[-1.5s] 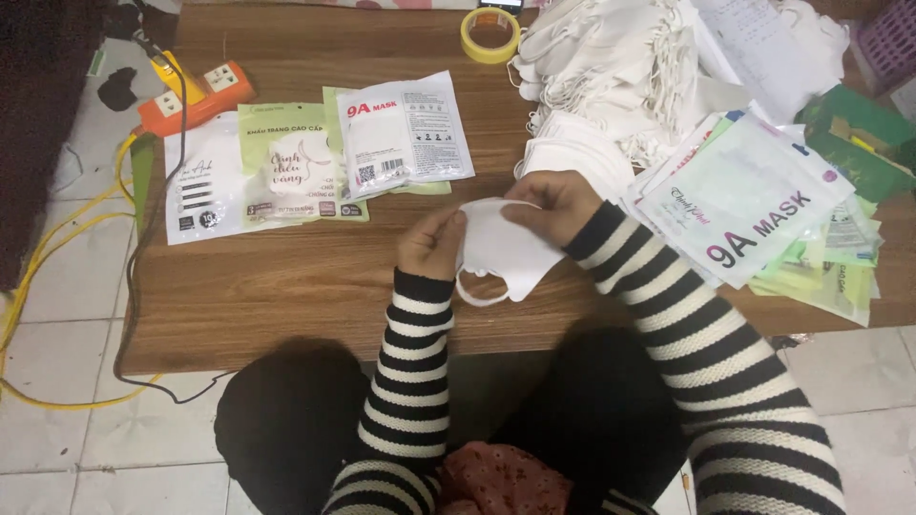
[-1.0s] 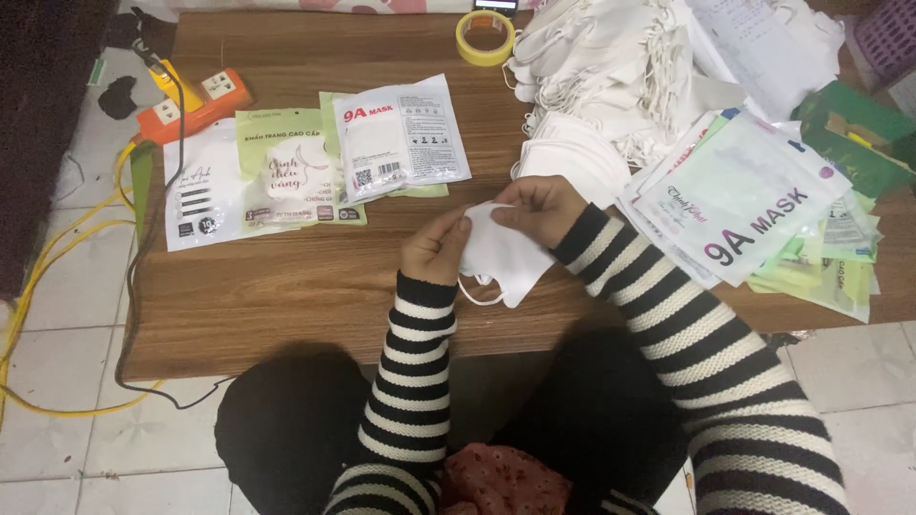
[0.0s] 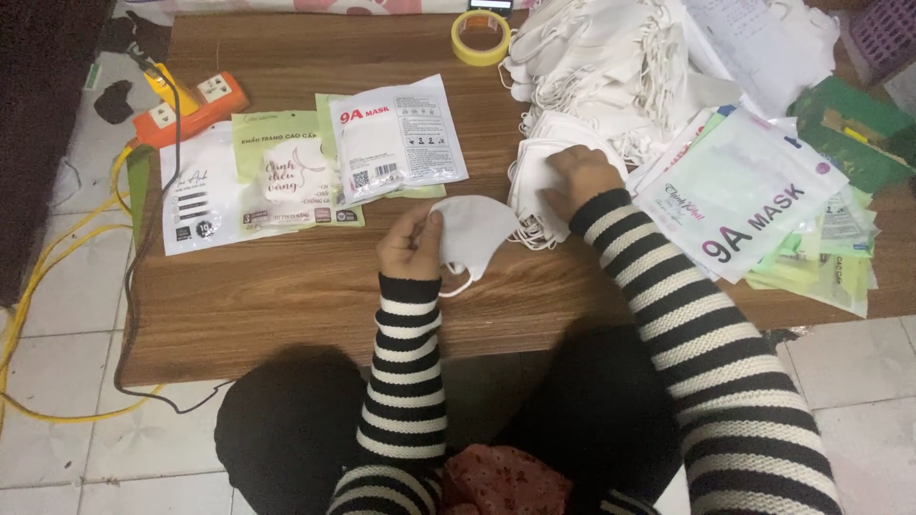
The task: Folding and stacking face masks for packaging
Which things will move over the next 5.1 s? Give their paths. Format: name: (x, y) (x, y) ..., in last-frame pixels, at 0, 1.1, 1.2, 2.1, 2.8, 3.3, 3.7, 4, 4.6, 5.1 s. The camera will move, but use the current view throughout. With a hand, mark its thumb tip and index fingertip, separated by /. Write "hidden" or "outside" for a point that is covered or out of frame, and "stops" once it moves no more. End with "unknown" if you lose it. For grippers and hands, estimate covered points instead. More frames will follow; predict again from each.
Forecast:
bunch of white folded face masks: (469, 235) (477, 237) (477, 237) (491, 247) (498, 252) (498, 247) (471, 225) (475, 227) (476, 229) (449, 220)
white folded face mask: (544, 183) (545, 183) (544, 183) (504, 252) (501, 251) (502, 245) hidden hidden hidden hidden
white folded face mask: hidden hidden hidden hidden hidden (552, 175) (552, 175) (552, 175) (545, 182) (530, 206)
left hand: (431, 215)/(435, 203) (436, 215)/(436, 205) (436, 215)/(437, 205) (451, 218)/(453, 207) (457, 219)/(460, 206) (471, 222)/(474, 208) (428, 213)/(429, 200) (429, 212)/(432, 201) (433, 214)/(434, 201) (422, 212)/(422, 197)
right hand: (551, 191)/(550, 160) (564, 189)/(565, 164) (566, 185)/(565, 162) (500, 229)/(502, 219) (499, 224)/(503, 222) (501, 219)/(502, 213) (560, 185)/(564, 164) (559, 194)/(570, 159) (565, 190)/(567, 164) (549, 184)/(546, 171)

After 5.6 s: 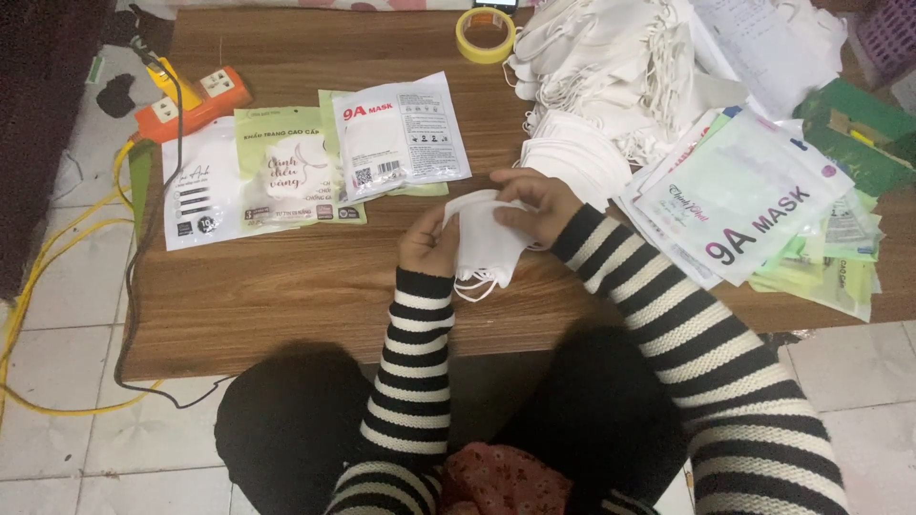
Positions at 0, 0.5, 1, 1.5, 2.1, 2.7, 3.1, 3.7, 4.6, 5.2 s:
bunch of white folded face masks: (484, 236) (489, 239) (498, 244) (456, 211) (462, 216) (463, 217) (457, 217) (478, 232) (478, 231) (468, 234)
white folded face mask: hidden hidden (553, 176) (553, 176) (553, 176) (546, 186) (517, 215) (474, 235) hidden hidden
white folded face mask: hidden hidden hidden hidden hidden hidden hidden (564, 159) (548, 190) (520, 226)
left hand: (455, 214)/(459, 201) (458, 216)/(462, 205) (477, 231)/(488, 209) (423, 215)/(427, 191) (429, 215)/(434, 194) (434, 215)/(436, 194) (445, 209)/(446, 196) (453, 213)/(460, 205) stops
right hand: (495, 215)/(496, 208) (497, 214)/(497, 208) (500, 215)/(499, 207) (562, 188)/(569, 158) (564, 193)/(570, 164) (562, 179)/(566, 171) (532, 203)/(527, 162) (518, 195)/(516, 177) (568, 190)/(561, 173) (527, 200)/(527, 196)

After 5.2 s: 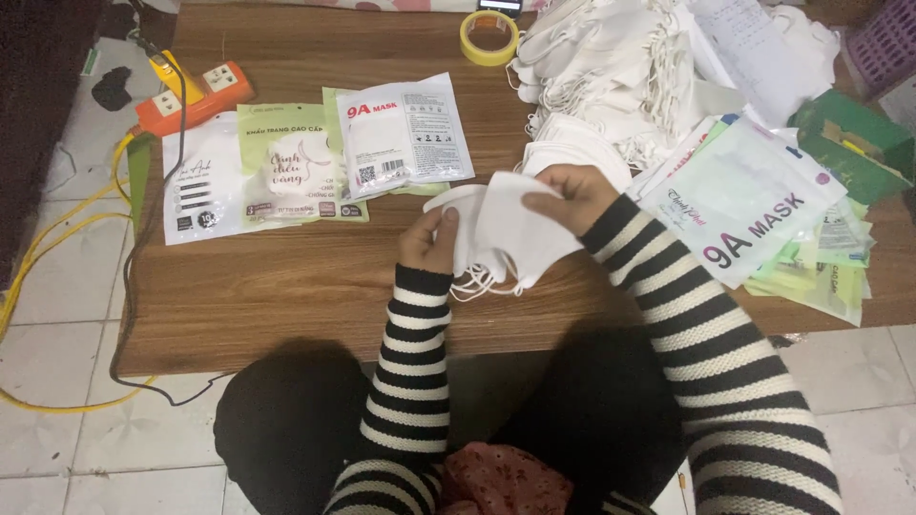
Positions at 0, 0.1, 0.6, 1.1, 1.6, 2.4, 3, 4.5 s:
bunch of white folded face masks: (469, 233) (483, 239) (497, 250) (500, 251) (486, 236) (479, 234) (477, 241) (488, 234)
white folded face mask: (522, 226) (512, 236) (507, 253) (509, 253) hidden hidden hidden hidden
white folded face mask: hidden hidden hidden (561, 174) (561, 174) (547, 184) (512, 227) hidden
left hand: (449, 212)/(456, 205) (454, 214)/(461, 206) (465, 220)/(472, 212) (471, 225)/(476, 213) (458, 216)/(468, 210) (453, 215)/(460, 209) stops
right hand: (529, 201)/(529, 197) (519, 213)/(517, 207) (506, 226)/(508, 226) (506, 224)/(507, 220) (572, 194)/(571, 166) (561, 180)/(564, 172) (518, 210)/(515, 201) (575, 191)/(580, 156)

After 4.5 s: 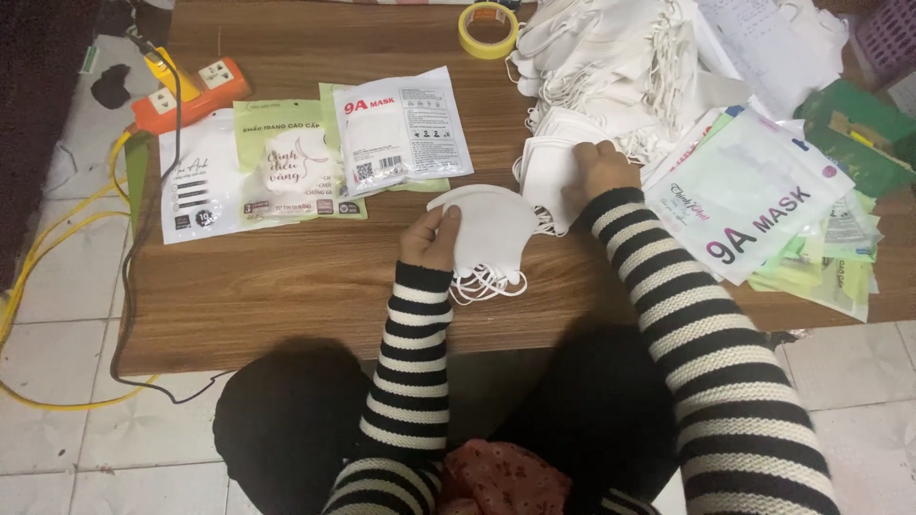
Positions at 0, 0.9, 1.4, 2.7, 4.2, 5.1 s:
white folded face mask: (551, 177) (528, 192) (495, 236) hidden hidden hidden
white folded face mask: hidden hidden (557, 171) (557, 171) (519, 223) (500, 239)
right hand: (574, 187)/(580, 152) (545, 181)/(545, 178) (507, 214)/(505, 213) (567, 191)/(576, 159) (525, 195)/(525, 198) (512, 192)/(514, 197)

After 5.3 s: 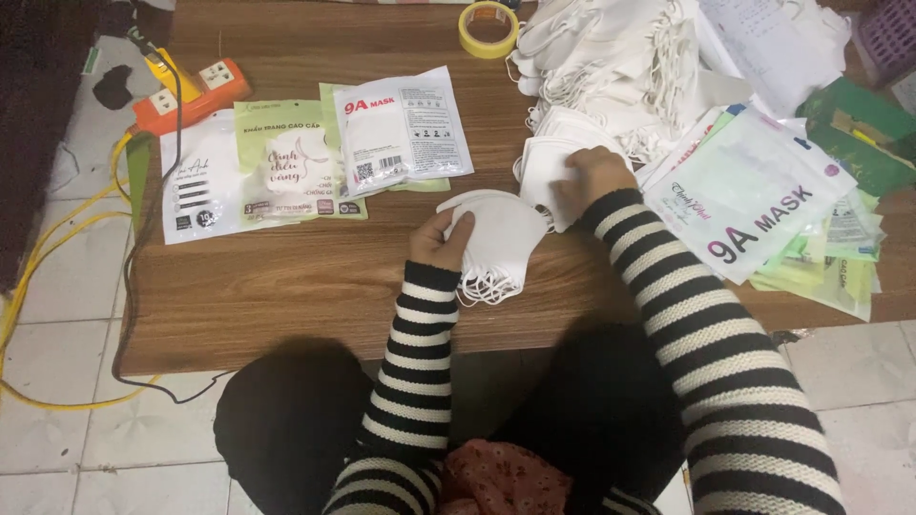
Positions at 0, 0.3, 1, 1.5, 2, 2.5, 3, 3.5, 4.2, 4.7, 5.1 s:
bunch of white folded face masks: (497, 237) (497, 238) (495, 238) (493, 241) (494, 240) (496, 242) (498, 244) (503, 246) (511, 258) (504, 257) (502, 248)
white folded face mask: (548, 175) (548, 175) (557, 174) (511, 232) (505, 237) (505, 238) hidden hidden hidden hidden hidden
left hand: (465, 214)/(468, 208) (468, 215)/(469, 209) (465, 215)/(467, 208) (458, 214)/(463, 207) (457, 214)/(464, 209) (459, 212)/(451, 188) (461, 216)/(465, 212) (466, 218)/(470, 218) (478, 227)/(484, 229) (477, 229)/(479, 230) (466, 214)/(470, 212)
right hand: (563, 182)/(572, 163) (570, 185)/(585, 155) (581, 155)/(583, 147) (517, 212)/(520, 215) (510, 220)/(514, 214) (506, 220)/(511, 215) (504, 224)/(510, 217) (535, 180)/(539, 176) (569, 190)/(582, 150) (569, 187)/(580, 142) (581, 145)/(584, 141)

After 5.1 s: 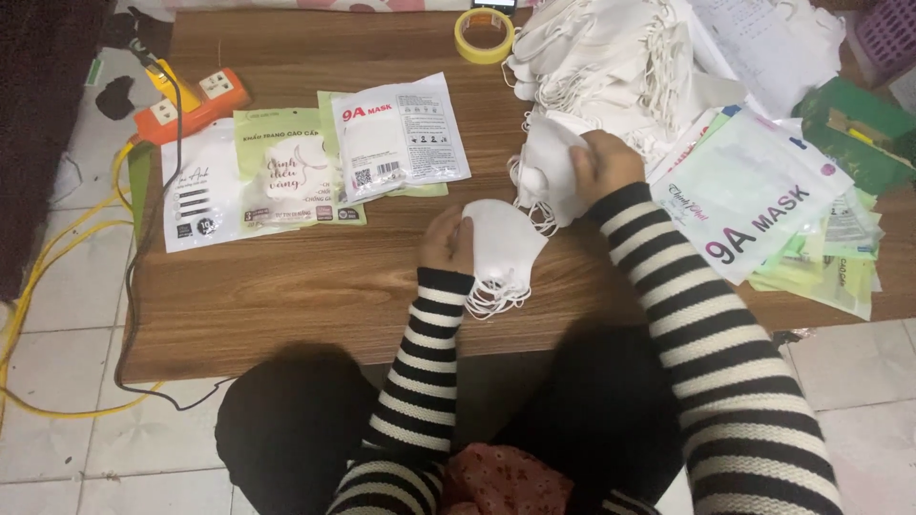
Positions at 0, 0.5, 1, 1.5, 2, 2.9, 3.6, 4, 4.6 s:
bunch of white folded face masks: (501, 249) (498, 250) (498, 243) (498, 244) (493, 242) (420, 236) (452, 228) (461, 227) (478, 227)
white folded face mask: (554, 166) (506, 228) (504, 232) (502, 237) hidden hidden hidden hidden hidden
small bunch of white face masks: hidden hidden hidden hidden hidden (487, 274) (550, 189) stops
left hand: (464, 215)/(468, 213) (450, 216)/(461, 210) (454, 216)/(462, 207) (456, 217)/(463, 209) (453, 214)/(455, 200) (402, 204)/(406, 190) (415, 206)/(416, 193) (419, 205)/(420, 192) (428, 204)/(432, 191)
right hand: (578, 145)/(581, 140) (523, 202)/(519, 207) (512, 206)/(512, 215) (502, 215)/(508, 200) (515, 208)/(511, 198) (476, 274)/(488, 223) (581, 180)/(579, 151) (579, 184)/(581, 155) (570, 175)/(571, 162)

